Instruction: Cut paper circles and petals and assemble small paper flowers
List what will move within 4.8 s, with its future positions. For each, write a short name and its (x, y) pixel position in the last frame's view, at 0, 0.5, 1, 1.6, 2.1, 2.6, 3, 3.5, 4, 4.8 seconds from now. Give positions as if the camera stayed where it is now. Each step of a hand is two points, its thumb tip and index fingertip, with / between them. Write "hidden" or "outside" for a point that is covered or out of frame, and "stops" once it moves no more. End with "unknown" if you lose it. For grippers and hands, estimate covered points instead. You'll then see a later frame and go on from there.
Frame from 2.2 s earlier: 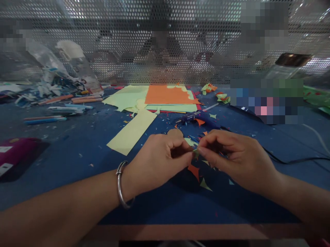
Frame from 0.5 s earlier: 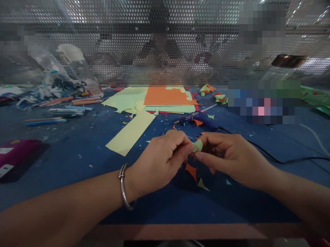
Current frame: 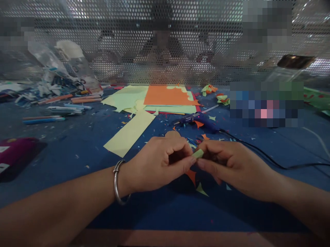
light green paper circle: (198, 154) (192, 155) (182, 143) (180, 138) (179, 139) (185, 142) (187, 145) (186, 146) (186, 147) hidden
small dark thread snips: hidden hidden (206, 147) (208, 144) (208, 140) (200, 149) (201, 151) (200, 151) (200, 152) (205, 143)
left hand: (195, 160)/(188, 167) (194, 160)/(186, 161) (187, 142)/(178, 142) (186, 139)/(176, 138) (187, 141)/(179, 142) (192, 143)/(185, 152) (196, 149)/(189, 157) (198, 149)/(189, 160) (196, 152)/(188, 161) (172, 148)/(169, 146)
right hand: (194, 162)/(198, 169) (191, 162)/(200, 173) (211, 153)/(222, 159) (209, 144)/(214, 149) (201, 145)/(198, 135) (194, 157)/(189, 145) (195, 158)/(191, 150) (195, 158)/(192, 152) (195, 158)/(191, 153) (201, 147)/(202, 144)

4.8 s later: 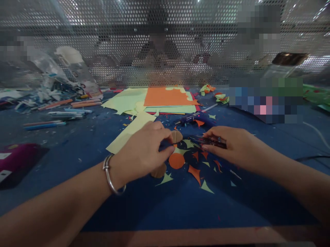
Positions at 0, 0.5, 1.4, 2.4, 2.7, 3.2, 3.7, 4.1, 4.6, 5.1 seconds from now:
orange paper circle: (176, 161) (178, 160) (189, 149) (191, 146) (191, 145) (189, 146) (191, 148) (192, 152) (192, 146) (193, 147)
left hand: (174, 147)/(171, 146) (183, 157)/(181, 155) (194, 149)/(191, 145) (197, 147)/(190, 144) (197, 147)/(189, 144) (192, 148)/(191, 144) (194, 150)/(190, 140) (194, 155)/(195, 145) (200, 149)/(192, 147) (197, 151)/(193, 150)
right hand: (203, 145)/(204, 142) (205, 144)/(206, 140) (202, 155)/(194, 155) (197, 145)/(197, 145) (197, 145)/(197, 146) (195, 147)/(194, 144) (196, 152)/(198, 157) (198, 156)/(201, 161) (195, 148)/(196, 155) (194, 147)/(199, 159)

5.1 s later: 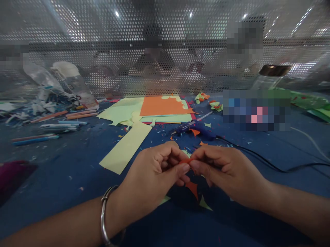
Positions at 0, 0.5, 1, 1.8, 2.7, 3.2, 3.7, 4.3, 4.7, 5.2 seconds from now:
orange paper circle: (188, 161) (185, 164) (183, 166) (187, 162) (188, 161) (184, 158) (183, 155) (173, 146) (175, 147) (178, 149)
left hand: (192, 166)/(189, 165) (189, 170)/(187, 169) (182, 173)/(180, 175) (191, 164)/(186, 173) (189, 163)/(181, 181) (189, 163)/(187, 163) (190, 160)/(186, 159) (180, 147)/(174, 154) (182, 149)/(177, 155) (186, 149)/(180, 158)
right hand: (189, 161)/(195, 173) (188, 164)/(193, 176) (189, 167)/(190, 178) (192, 165)/(193, 174) (191, 166)/(194, 176) (190, 159)/(194, 171) (191, 160)/(190, 168) (206, 156)/(214, 162) (212, 155)/(217, 159) (203, 150)/(211, 160)

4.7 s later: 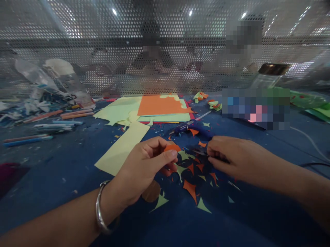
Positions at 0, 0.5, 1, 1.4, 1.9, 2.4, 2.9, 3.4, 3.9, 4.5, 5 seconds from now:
orange paper circle: (172, 148) (175, 150) (176, 151) (179, 154) (178, 153) (177, 153) (177, 154) (176, 154) (175, 156) (176, 158) (177, 158)
small dark thread snips: (202, 154) (199, 150) (199, 156) (194, 160) (192, 159) (192, 159) (191, 159) (191, 158) (191, 159) (191, 161) (204, 147)
left hand: (180, 150)/(175, 157) (184, 151)/(178, 159) (183, 151)/(178, 159) (188, 155)/(187, 161) (188, 154)/(185, 161) (187, 154)/(184, 161) (188, 155)/(183, 162) (186, 158)/(182, 166) (188, 159)/(185, 167) (187, 163)/(184, 170) (184, 159)/(180, 163)
right hand: (211, 156)/(216, 160) (201, 151)/(210, 161) (192, 163)/(198, 168) (191, 167)/(197, 172) (192, 164)/(198, 173) (194, 164)/(200, 174) (193, 164)/(201, 175) (193, 163)/(201, 175) (195, 166)/(200, 176) (194, 167)/(203, 178) (197, 152)/(205, 158)

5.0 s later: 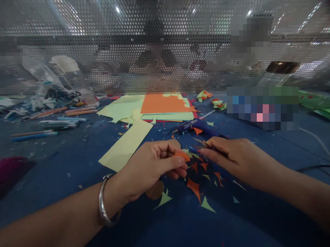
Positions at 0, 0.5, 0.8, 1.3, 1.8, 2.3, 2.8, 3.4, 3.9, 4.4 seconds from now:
orange paper circle: (182, 156) (178, 148) (185, 157) (189, 170) (189, 172) (188, 163) (189, 161) (190, 163) (189, 166) (190, 166)
left hand: (189, 157)/(184, 161) (187, 152)/(180, 153) (196, 158)/(185, 161) (197, 158)/(188, 171) (201, 160)/(191, 172) (199, 174)/(201, 169) (196, 169)/(200, 169) (195, 169)/(201, 172) (198, 175)/(197, 175) (195, 173)/(195, 178)
right hand: (201, 151)/(210, 157) (207, 155)/(208, 153) (210, 179)/(194, 175) (214, 193)/(194, 186) (206, 181)/(196, 181) (195, 164)/(194, 169) (195, 163)/(197, 168) (196, 166)/(193, 166) (195, 165)/(198, 171) (192, 169)/(199, 171)

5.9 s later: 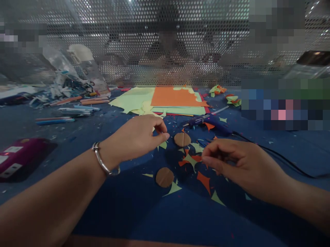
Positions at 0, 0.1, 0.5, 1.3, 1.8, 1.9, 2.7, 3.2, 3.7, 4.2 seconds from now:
light green paper circle: (162, 145) (162, 145) (176, 148) (188, 154) (190, 158) (194, 159) (201, 163) (200, 160) (203, 163) (200, 162)
orange paper circle: (196, 158) (196, 158) (203, 151) (201, 155) (200, 163) (198, 163) (201, 161) stops
left hand: (168, 135)/(163, 135) (168, 140)/(163, 136) (181, 146)/(178, 144) (183, 151)/(188, 151) (191, 162)/(202, 146) (193, 162)/(197, 147) (206, 159)/(198, 159) (201, 156)/(194, 156) (205, 155)/(196, 158) (205, 152)/(199, 156)
right hand: (203, 157)/(207, 166) (203, 158)/(206, 167) (210, 151)/(210, 158) (211, 156)/(209, 161) (208, 163)/(205, 167) (210, 164)/(205, 168) (209, 164)/(205, 166) (209, 163)/(206, 163) (210, 158)/(209, 160) (208, 158)/(208, 163)

